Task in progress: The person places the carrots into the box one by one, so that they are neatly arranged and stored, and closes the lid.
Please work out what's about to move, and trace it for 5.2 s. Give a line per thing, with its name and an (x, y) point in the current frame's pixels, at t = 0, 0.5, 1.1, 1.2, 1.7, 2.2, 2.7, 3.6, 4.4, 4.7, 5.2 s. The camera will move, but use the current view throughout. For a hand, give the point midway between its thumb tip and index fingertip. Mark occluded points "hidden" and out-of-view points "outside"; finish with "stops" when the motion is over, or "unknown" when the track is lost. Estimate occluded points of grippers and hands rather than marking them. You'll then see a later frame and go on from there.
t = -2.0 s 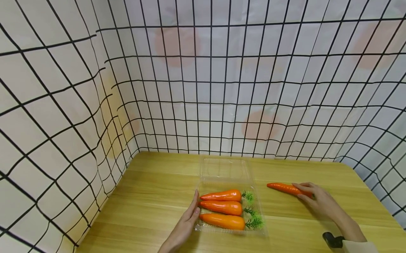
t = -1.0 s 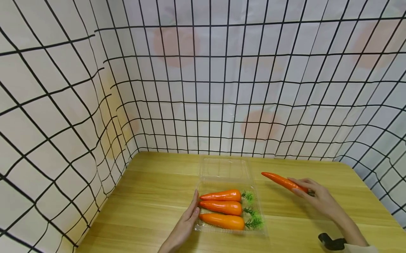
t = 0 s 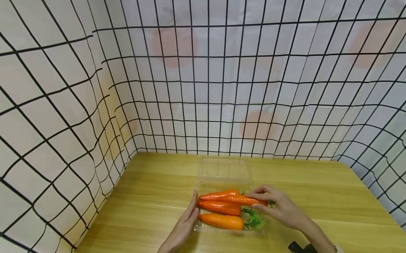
orange carrot with green top: (242, 200) (230, 209) (227, 212) (227, 212) (224, 212) (221, 211) (221, 210) (228, 208) stops
right hand: (252, 199) (236, 208) (232, 210) (232, 210) (228, 210) (224, 209) (224, 207) (245, 183) (257, 169) stops

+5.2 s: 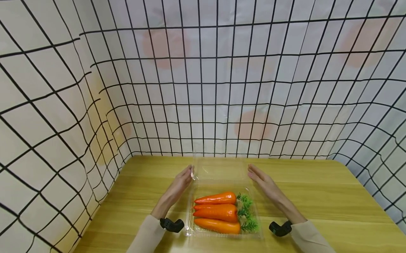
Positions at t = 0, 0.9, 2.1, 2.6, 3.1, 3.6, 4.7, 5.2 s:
left hand: (194, 166) (191, 164) (187, 183) (190, 190) (192, 196) (193, 200) (195, 211) (195, 213)
right hand: (253, 168) (262, 168) (268, 188) (267, 193) (264, 200) (262, 206) (263, 215) (262, 214)

